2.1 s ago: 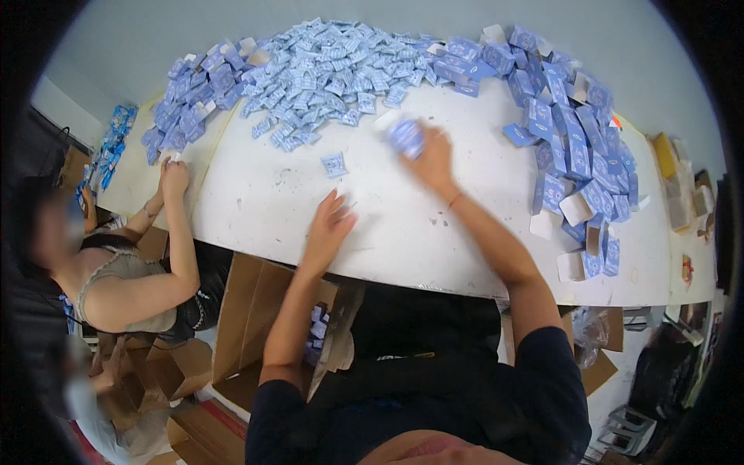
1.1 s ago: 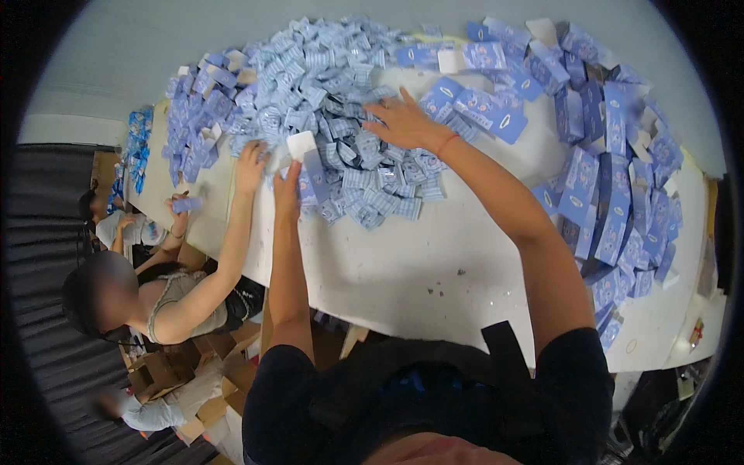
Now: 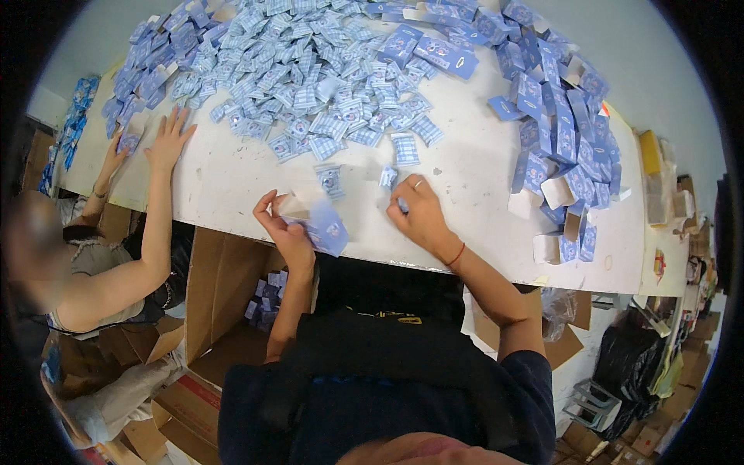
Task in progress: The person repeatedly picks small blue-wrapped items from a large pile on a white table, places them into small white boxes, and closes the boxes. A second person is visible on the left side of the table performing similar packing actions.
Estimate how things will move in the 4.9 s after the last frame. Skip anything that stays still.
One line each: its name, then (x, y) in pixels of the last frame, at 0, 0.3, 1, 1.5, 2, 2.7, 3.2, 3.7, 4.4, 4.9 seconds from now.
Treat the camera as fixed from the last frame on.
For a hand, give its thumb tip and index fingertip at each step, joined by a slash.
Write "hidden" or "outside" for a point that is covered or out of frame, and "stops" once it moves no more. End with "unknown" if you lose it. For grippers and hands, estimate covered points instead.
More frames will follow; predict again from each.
small blue carton with white flap: (319, 226) (353, 217) (431, 197) (433, 191) (425, 198) (419, 196) (435, 184) (442, 181) (436, 175) (422, 179)
bunch of light blue wrapped packets: (398, 192) (388, 177) (478, 160) (463, 167) (442, 172) (421, 173) (436, 179) hidden hidden (418, 179)
left hand: (295, 210)/(271, 192) (369, 241)/(306, 189) (433, 215)/(418, 164) (436, 216)/(415, 171) (433, 210)/(411, 166) (415, 217)/(425, 187) (407, 204)/(434, 177) (392, 191)/(437, 182) (406, 200)/(428, 185) (436, 174)/(427, 166)
right hand: (388, 208)/(387, 192) (381, 186)/(384, 162) (470, 164)/(471, 132) (487, 154)/(477, 134) (451, 176)/(455, 142) (440, 176)/(442, 162) (446, 187)/(443, 180) (418, 299)/(406, 295) (458, 188)/(451, 175) (435, 199)/(438, 179)

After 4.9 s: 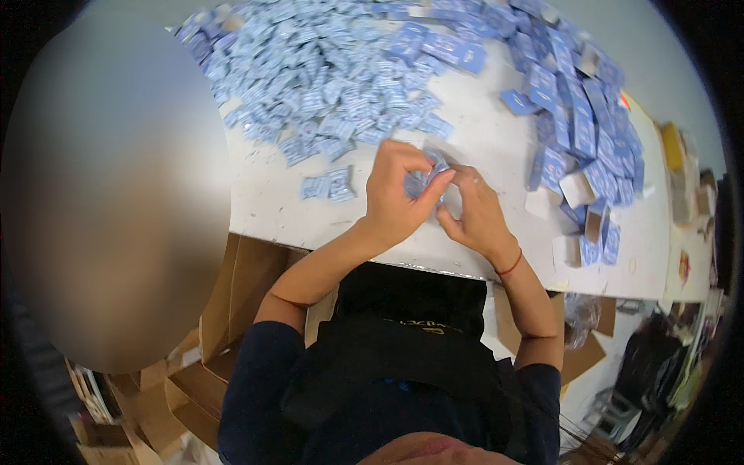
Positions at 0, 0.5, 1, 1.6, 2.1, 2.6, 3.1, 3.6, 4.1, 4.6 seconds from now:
small blue carton with white flap: (427, 178) (426, 198) (427, 189) (432, 184) (434, 189) (431, 194) (428, 187) (433, 189) hidden hidden
small blue carton with white flap: (546, 169) (546, 169) (546, 169) (546, 169) (546, 169) (546, 169) (546, 169) (546, 169) (513, 168) (276, 227)
bunch of light blue wrapped packets: (423, 178) (428, 187) (427, 187) (431, 185) (430, 196) hidden hidden hidden hidden hidden
left hand: (441, 172)/(428, 164) (430, 227)/(431, 201) (413, 206)/(418, 192) (423, 202)/(416, 179) (424, 207)/(403, 177) (422, 205)/(416, 174) (425, 207)/(424, 182) (427, 210)/(434, 192) (263, 269)/(263, 244) (297, 251)/(265, 209)
right hand: (443, 199)/(445, 178) (429, 211)/(439, 191) (435, 207)/(448, 180) (459, 174)/(438, 153) (444, 200)/(434, 181) (434, 211)/(432, 182) (441, 201)/(435, 179) (443, 213)/(444, 196) (512, 193)/(518, 166) (314, 196)/(314, 155)

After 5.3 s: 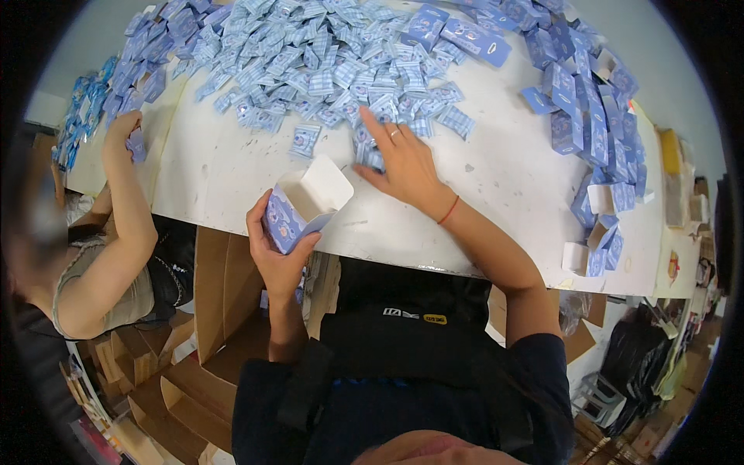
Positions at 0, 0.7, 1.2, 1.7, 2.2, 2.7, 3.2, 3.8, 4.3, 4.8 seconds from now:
small blue carton with white flap: (296, 213) (306, 208) (323, 206) (390, 199) (438, 200) (427, 187) (456, 182) (451, 158) (457, 155) (449, 158)
bunch of light blue wrapped packets: (369, 151) (460, 168) (454, 161) (465, 185) (463, 162) (458, 172) (457, 177) (426, 155) (442, 154) (440, 158)
light blue wrapped packet: hidden hidden hidden hidden (471, 244) (471, 244) (471, 244) (471, 244) (481, 233) (454, 158)
left hand: (315, 233)/(266, 193) (324, 227)/(275, 189) (347, 225)/(292, 190) (393, 214)/(364, 175) (456, 209)/(421, 180) (447, 196)/(406, 175) (457, 210)/(433, 154) (452, 178)/(445, 123) (459, 176)/(453, 111) (455, 177)/(447, 140)
right hand: (368, 165)/(370, 111) (453, 137)/(436, 140) (443, 161)/(450, 144) (463, 184)/(472, 163) (462, 158)/(451, 139) (475, 148)/(471, 119) (452, 174)/(474, 133) (463, 161)/(461, 121) (472, 247)/(475, 229) (455, 178)/(457, 164)

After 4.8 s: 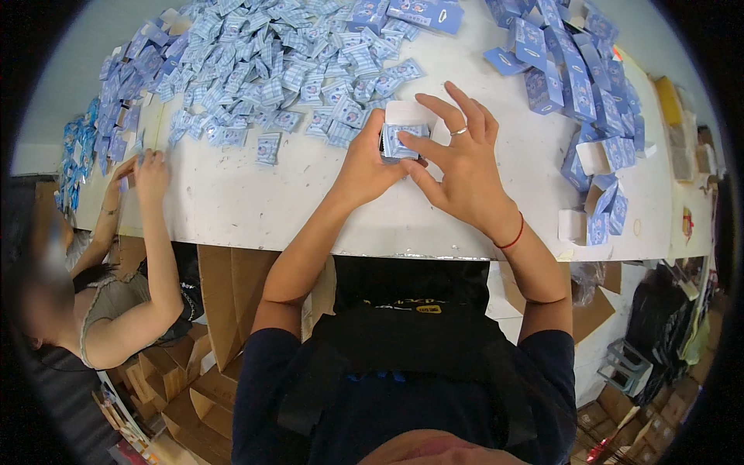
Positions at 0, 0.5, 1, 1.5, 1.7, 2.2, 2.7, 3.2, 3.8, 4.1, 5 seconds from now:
small blue carton with white flap: (403, 139) (405, 145) (409, 148) (409, 156) (410, 159) (411, 162) (402, 161) (402, 161) (400, 162) (401, 166) hidden
small blue carton with white flap: (589, 229) (589, 229) (589, 229) (589, 229) (589, 229) (589, 229) (589, 229) (589, 229) (589, 229) (589, 229) (497, 260)
left hand: (419, 158)/(406, 121) (422, 160)/(403, 125) (428, 168)/(406, 128) (400, 147)/(409, 137) (395, 150)/(411, 137) (403, 181)/(399, 165) (412, 183)/(408, 166) (389, 181)/(393, 167) (386, 186)/(391, 173) (393, 185)/(385, 150) (369, 262)/(377, 202)
right hand: (412, 159)/(413, 145) (405, 175)/(408, 147) (441, 139)/(426, 110) (414, 177)/(395, 163) (416, 176)/(400, 157) (424, 182)/(419, 165) (416, 183)/(419, 174) (417, 186)/(407, 172) (413, 187)/(404, 172) (410, 187)/(405, 171) (506, 269)/(508, 230)

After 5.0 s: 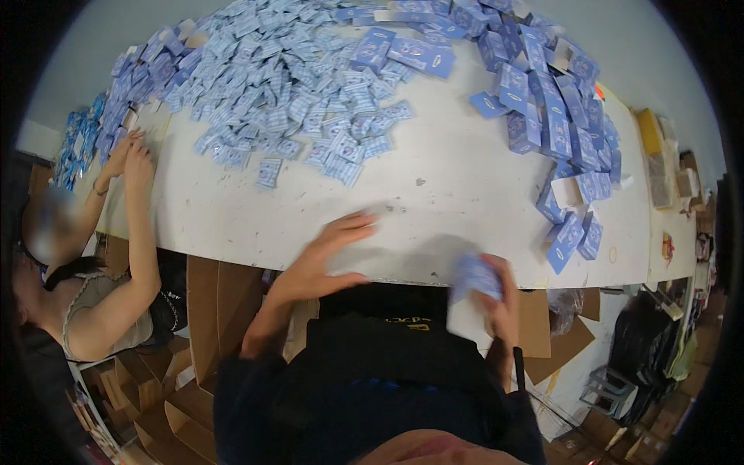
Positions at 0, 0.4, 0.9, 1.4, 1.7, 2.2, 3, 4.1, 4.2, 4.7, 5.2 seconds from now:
small blue carton with white flap: (474, 286) (329, 241) (255, 218) (253, 209) (274, 213) (354, 200) (370, 196) (366, 217) (370, 219) (373, 221) (373, 225)
bunch of light blue wrapped packets: (343, 166) (341, 163) (316, 182) (346, 177) (334, 167) (342, 192) (361, 192) (360, 218) (362, 221) hidden hidden
left hand: (356, 283)/(366, 229) (345, 267)/(328, 212) (278, 230)/(240, 202) (282, 216)/(231, 196) (300, 207)/(248, 192) (379, 199)/(330, 172) (366, 198)/(366, 182) (363, 225)/(358, 206) (359, 222)/(356, 208) (359, 216)/(364, 206) (353, 221)/(366, 206)
right hand: (483, 294)/(485, 259) (353, 198)/(350, 163) (327, 198)/(325, 181) (345, 185)/(340, 163) (339, 176)/(334, 154) (342, 195)/(349, 178) (400, 177)/(385, 138) (368, 213)/(360, 196) (368, 213)/(355, 195) (395, 238)/(376, 221) (382, 236)/(372, 235)

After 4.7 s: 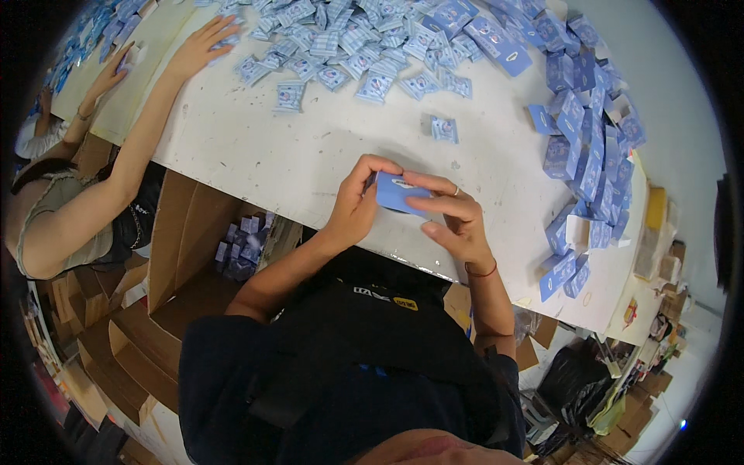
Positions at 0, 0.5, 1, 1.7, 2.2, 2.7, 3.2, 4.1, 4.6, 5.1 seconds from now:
small blue carton with white flap: (402, 193) (401, 197) (393, 195) (391, 195) (259, 191) hidden hidden hidden hidden hidden
small blue carton with white flap: (561, 158) (561, 158) (561, 158) (561, 158) (563, 157) (515, 173) (352, 156) (341, 162) (371, 164) (398, 170)
bunch of light blue wrapped packets: hidden hidden hidden hidden hidden hidden (443, 129) (389, 116) (393, 157) (408, 163)
left hand: (383, 180)/(394, 172) (377, 184)/(397, 172) (390, 207)/(394, 171) (387, 215)/(400, 202) (262, 198)/(256, 190) (254, 215)/(239, 197) (366, 172)/(348, 142) (357, 177)/(337, 147) (387, 177)/(377, 145) (404, 189)/(400, 152)
right hand: (420, 219)/(409, 195) (407, 211)/(399, 209) (408, 214)/(402, 198) (414, 221)/(413, 208) (554, 150)/(580, 147) (508, 186)/(534, 163) (425, 118)/(442, 99) (388, 132)/(383, 108) (405, 174)/(399, 148) (408, 165)/(405, 136)

